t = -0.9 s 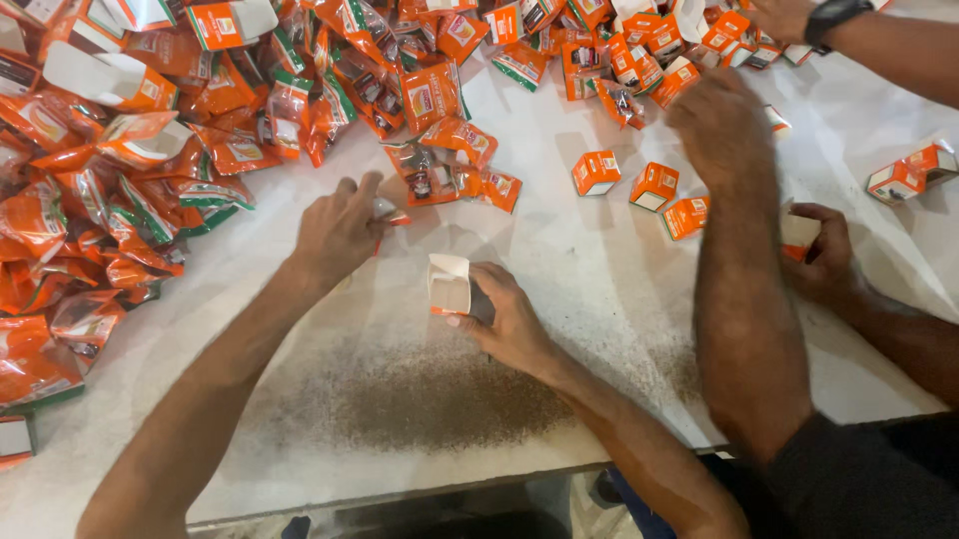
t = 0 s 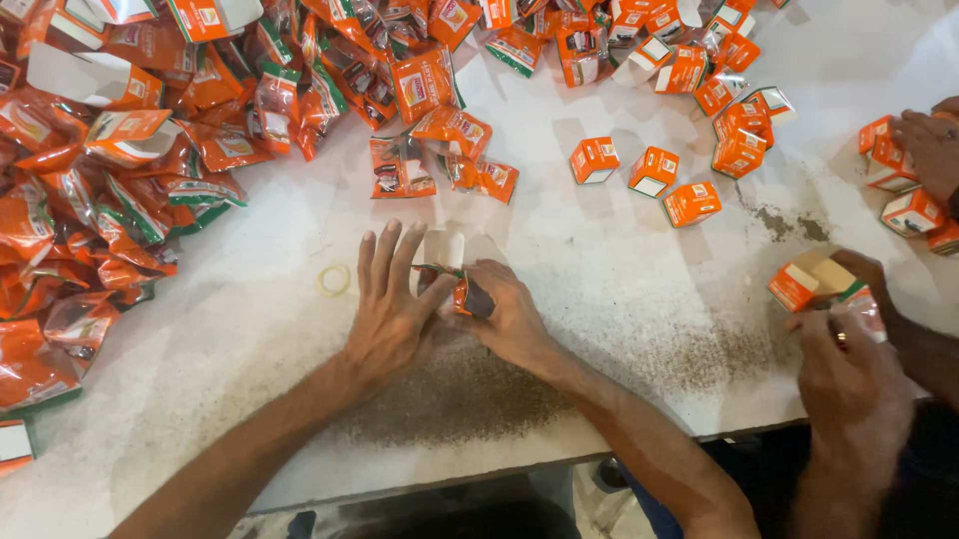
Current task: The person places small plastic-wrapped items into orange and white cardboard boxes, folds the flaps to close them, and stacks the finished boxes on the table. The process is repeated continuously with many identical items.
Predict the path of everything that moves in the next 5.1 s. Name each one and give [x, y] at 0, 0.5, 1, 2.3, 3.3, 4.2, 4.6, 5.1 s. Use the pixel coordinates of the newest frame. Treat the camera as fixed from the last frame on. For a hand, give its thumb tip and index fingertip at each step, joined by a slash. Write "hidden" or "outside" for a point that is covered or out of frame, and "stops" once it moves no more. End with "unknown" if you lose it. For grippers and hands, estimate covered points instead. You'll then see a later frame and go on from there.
orange and white cardboard box: [454, 281] [458, 284] [443, 280] [444, 296] [453, 295] [621, 105] stops
orange and white cardboard box: [132, 135] [132, 135] [132, 135] [132, 135] [132, 135] [116, 112] [460, 281] [461, 275]
orange plastic-wrapped packet: [402, 168] [402, 168] [402, 168] [402, 168] [402, 168] [402, 168] [402, 168] [403, 191]
left hand: [456, 322]/[452, 277] [448, 276]/[407, 224] [446, 270]/[431, 257] [436, 321]/[444, 285] [437, 328]/[437, 310] [149, 128]/[75, 89] [440, 262]/[430, 227] [413, 209]/[396, 160]
right hand: [445, 319]/[451, 272] [443, 322]/[453, 269] [446, 321]/[463, 251] [457, 323]/[468, 277] [453, 319]/[456, 252] [473, 261]/[513, 202] [449, 311]/[449, 246] [467, 302]/[468, 257]

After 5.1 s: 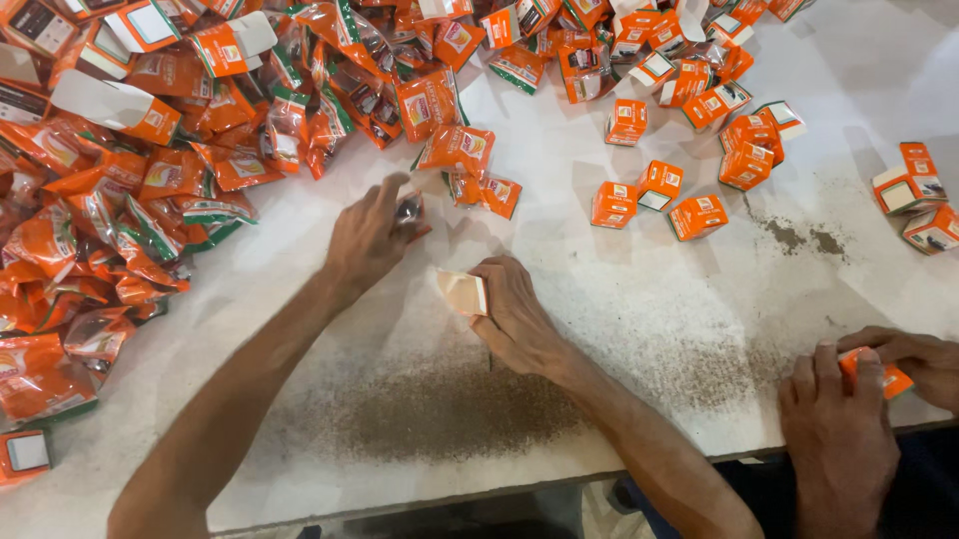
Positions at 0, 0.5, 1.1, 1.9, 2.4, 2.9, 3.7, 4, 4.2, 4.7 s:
orange and white cardboard box: [466, 292] [470, 306] [463, 294] [451, 299] [454, 303] [458, 301] [591, 173] stops
orange plastic-wrapped packet: [409, 210] [456, 310] [455, 302] [449, 301] hidden hidden hidden hidden hidden hidden
orange and white cardboard box: [118, 108] [118, 108] [118, 108] [118, 108] [118, 108] [118, 108] [277, 115] [472, 268] [461, 286] [456, 295]
orange plastic-wrapped packet: [491, 193] [491, 193] [491, 193] [491, 193] [491, 193] [491, 193] [491, 193] [491, 193] [502, 196] [373, 228]
left hand: [421, 227]/[404, 179] [441, 339]/[444, 326] [452, 297]/[437, 260] [437, 279]/[448, 292] [453, 336]/[455, 299] [440, 335]/[452, 312] [291, 159]/[315, 153] [447, 196]/[462, 173] [498, 209]/[510, 183] [369, 248]/[371, 221]
right hand: [473, 319]/[474, 274] [460, 329]/[459, 285] [457, 332]/[464, 287] [467, 330]/[460, 291] [465, 327]/[481, 288] [462, 327]/[479, 279] [464, 298]/[493, 233] [477, 302]/[488, 252] [472, 314]/[479, 262] [465, 320]/[465, 269]

